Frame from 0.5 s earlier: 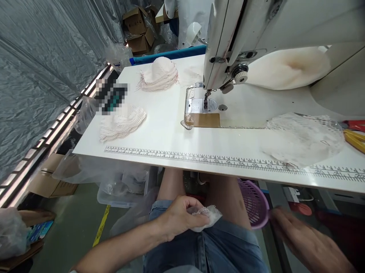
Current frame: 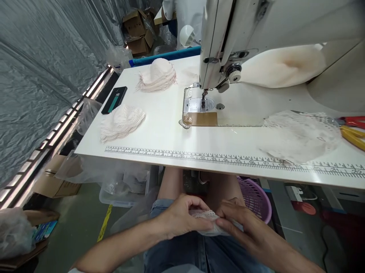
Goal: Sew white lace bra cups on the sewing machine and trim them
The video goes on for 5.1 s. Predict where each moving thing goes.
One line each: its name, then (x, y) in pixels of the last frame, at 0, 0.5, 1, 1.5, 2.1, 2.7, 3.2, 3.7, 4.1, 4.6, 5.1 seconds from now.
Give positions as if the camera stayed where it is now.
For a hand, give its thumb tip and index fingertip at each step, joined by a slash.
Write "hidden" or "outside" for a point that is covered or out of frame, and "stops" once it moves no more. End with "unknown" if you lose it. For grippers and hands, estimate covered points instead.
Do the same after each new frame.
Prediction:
white lace bra cup: (210, 223) (211, 222) (210, 226) (207, 227) (206, 226) (203, 225) (179, 173) (195, 134) (192, 130) (189, 127) (196, 124)
left hand: (217, 229)/(211, 218) (217, 222)/(207, 222) (212, 237)/(203, 228) (208, 229)/(203, 228) (210, 224)/(204, 226) (207, 224)/(200, 224) (192, 151)/(183, 152) (201, 117)/(196, 111) (201, 116)/(197, 110) (187, 95)/(192, 99) (195, 110)/(201, 109)
right hand: (216, 216)/(220, 229) (214, 228)/(216, 226) (209, 220)/(221, 232) (206, 219)/(216, 231) (204, 218)/(212, 228) (204, 219)/(212, 228) (196, 146)/(206, 159) (220, 111)/(211, 117) (218, 113)/(204, 117) (216, 120)/(203, 118) (215, 122)/(204, 115)

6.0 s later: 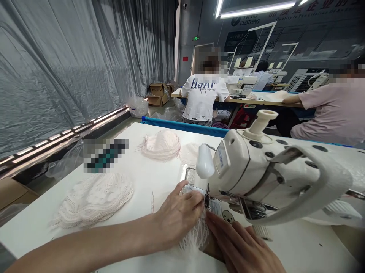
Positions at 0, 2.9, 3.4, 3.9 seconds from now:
right hand: (225, 250)/(208, 221) outside outside unknown

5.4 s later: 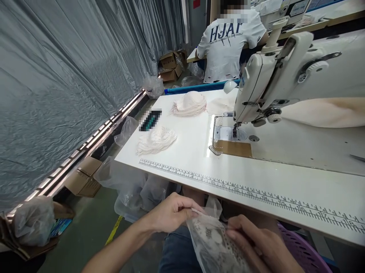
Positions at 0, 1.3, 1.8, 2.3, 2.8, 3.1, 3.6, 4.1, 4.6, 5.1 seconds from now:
white lace bra cup with sheer lining: (214, 244) (219, 256) (222, 258) (220, 258) (220, 257) (223, 258) (226, 259) (228, 266) (232, 270) outside
left hand: (200, 209)/(207, 215) (215, 263)/(213, 250) (216, 263)/(216, 260) (217, 263)/(217, 258) (219, 261)/(217, 258) (223, 266)/(221, 256) (226, 268)/(224, 254) (230, 266)/(223, 265) (233, 270)/(221, 270) outside

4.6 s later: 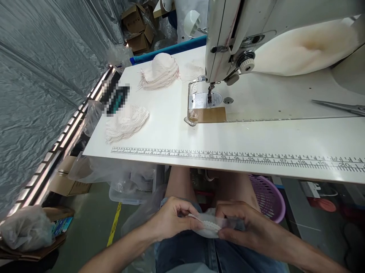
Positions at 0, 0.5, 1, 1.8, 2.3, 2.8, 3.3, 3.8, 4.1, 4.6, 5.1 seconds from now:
white lace bra cup with sheer lining: (210, 224) (214, 229) (210, 230) (214, 235) (212, 233) (212, 233) (212, 232) (212, 233) (212, 232) (212, 233) (211, 230)
left hand: (209, 226)/(202, 226) (217, 237)/(212, 232) (208, 232)/(202, 228) (216, 240)/(212, 235) (212, 240)/(211, 234) (211, 237)/(208, 233) (210, 234)/(205, 231) (212, 233)/(207, 231) (212, 231)/(206, 230) (208, 235)/(208, 233) (206, 233)/(207, 225)
right hand: (218, 231)/(222, 234) (222, 234)/(223, 236) (222, 238)/(222, 238) (219, 243)/(225, 251) (216, 236)/(226, 244) (214, 234)/(225, 243) (220, 234)/(226, 242) (221, 225)/(228, 241) (219, 236)/(220, 228) (217, 243)/(221, 242) (216, 237)/(222, 239)

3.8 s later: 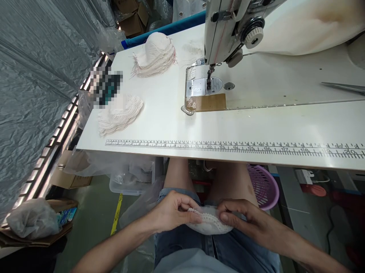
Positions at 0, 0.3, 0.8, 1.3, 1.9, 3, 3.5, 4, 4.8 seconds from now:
left hand: (208, 222)/(204, 219) (209, 220)/(203, 218) (205, 223)/(205, 221) (202, 221)/(204, 213) (207, 226)/(207, 214) (207, 228)/(206, 223) (201, 224)/(201, 221) stops
right hand: (217, 214)/(224, 228) (215, 224)/(216, 216) (214, 230)/(217, 229) (213, 225)/(218, 226) (206, 218)/(217, 228) (214, 226)/(219, 233) (213, 236)/(214, 233) (217, 231)/(217, 228) (220, 231)/(222, 236)

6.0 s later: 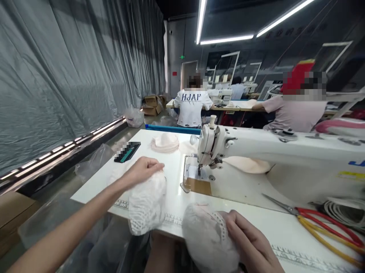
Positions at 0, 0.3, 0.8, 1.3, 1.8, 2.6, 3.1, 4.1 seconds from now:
white lace bra cup: (147, 203) (156, 185) stops
white lace bra cup with sheer lining: (208, 239) (215, 245) outside outside outside outside outside outside
left hand: (164, 164)/(154, 176) (203, 212)/(204, 198) outside outside outside outside outside outside
right hand: (226, 218)/(230, 240) (229, 219)/(232, 239) outside/(256, 270) outside outside outside outside outside

